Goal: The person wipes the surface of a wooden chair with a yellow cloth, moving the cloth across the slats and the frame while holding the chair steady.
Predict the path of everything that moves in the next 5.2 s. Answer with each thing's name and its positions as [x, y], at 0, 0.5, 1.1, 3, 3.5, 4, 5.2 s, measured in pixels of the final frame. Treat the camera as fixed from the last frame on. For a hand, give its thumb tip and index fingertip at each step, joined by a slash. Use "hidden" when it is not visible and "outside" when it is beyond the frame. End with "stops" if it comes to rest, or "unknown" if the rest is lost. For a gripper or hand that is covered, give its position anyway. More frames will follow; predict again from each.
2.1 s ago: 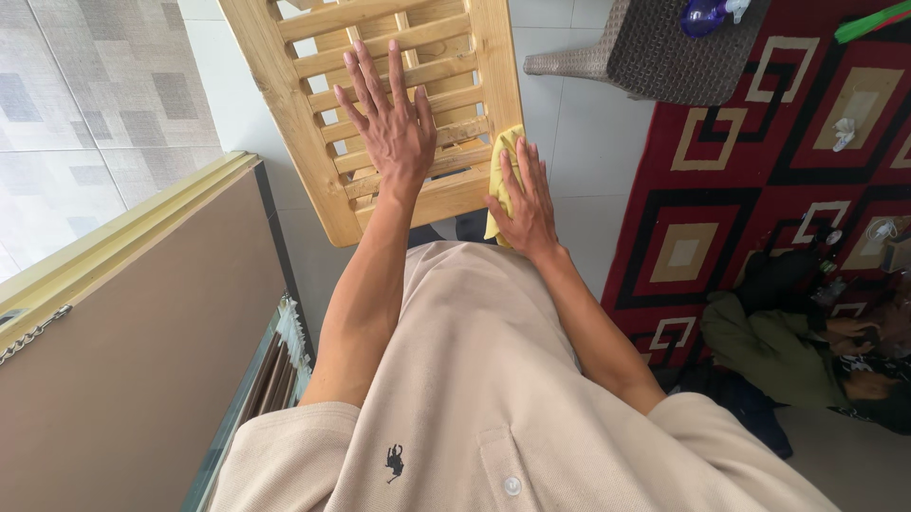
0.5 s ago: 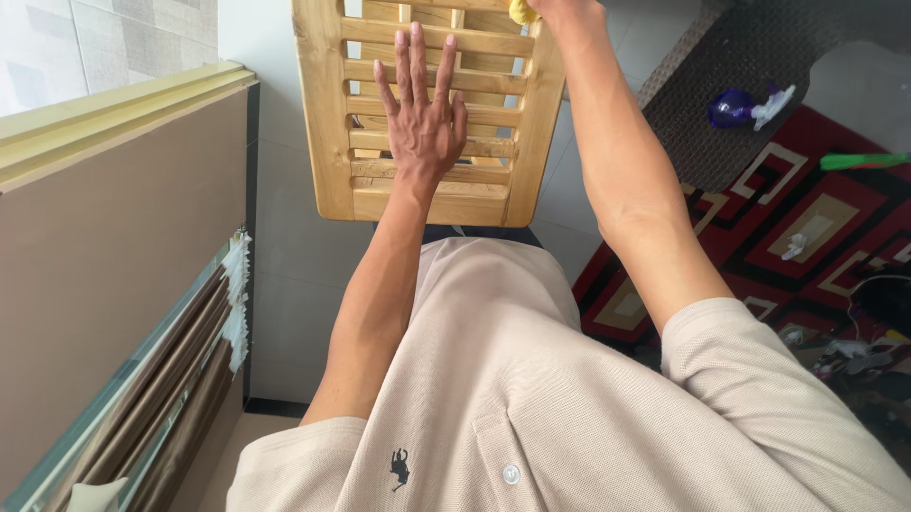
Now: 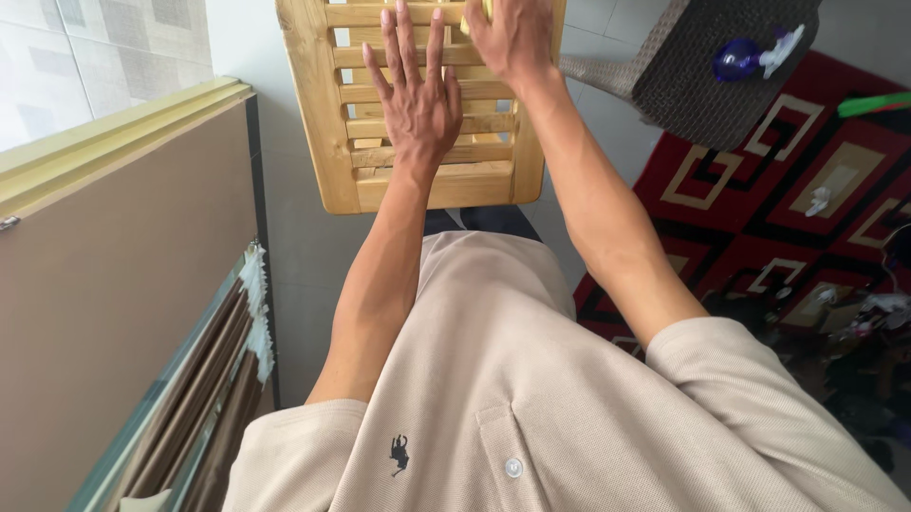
yellow cloth: [475, 17] [486, 114] [478, 192] outside outside [519, 15] [516, 65]
left hand: [447, 69]/[432, 13] [455, 71]/[435, 19] [403, 95]/[372, 38] [403, 99]/[355, 34] stops
right hand: [468, 10]/outside [474, 157]/[487, 99] [460, 208]/[488, 170] outside outside outside [511, 66]/[536, 17]

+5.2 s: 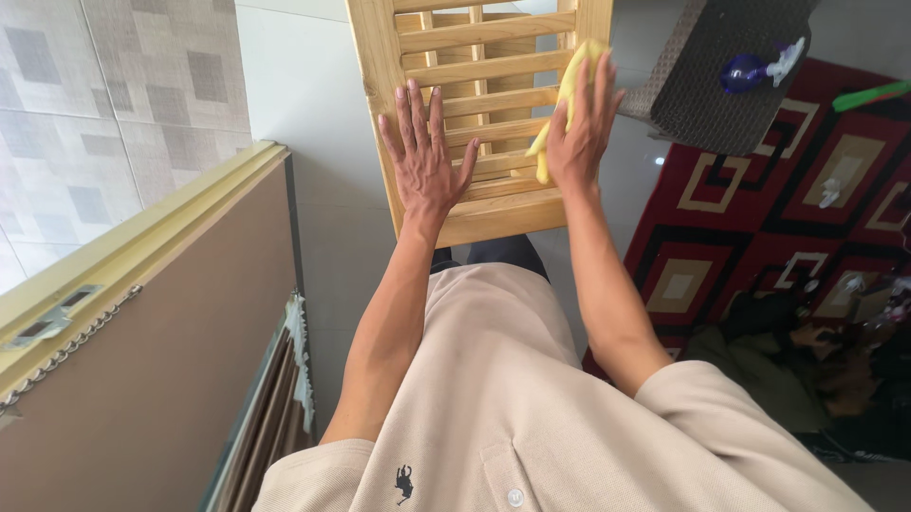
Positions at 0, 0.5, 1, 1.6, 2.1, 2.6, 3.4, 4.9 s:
yellow cloth: [568, 102] [492, 99] [405, 95] [550, 127] [573, 153] [557, 72] [567, 164] [394, 161]
left hand: [476, 139]/[430, 88] [468, 136]/[425, 91] [459, 136]/[411, 109] [483, 145]/[439, 114] [515, 162]/[476, 145] [514, 159]/[477, 140] [502, 163]/[477, 139] [509, 194]/[461, 261]

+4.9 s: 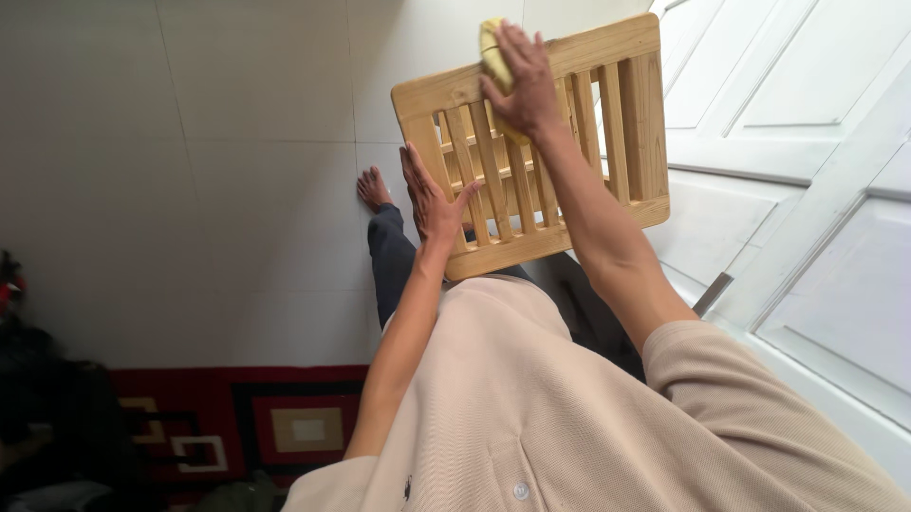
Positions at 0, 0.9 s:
yellow cloth: [497, 68] [528, 114]
left hand: [482, 185]/[407, 146] [435, 170]/[400, 152]
right hand: [481, 81]/[498, 29] [518, 122]/[533, 79]

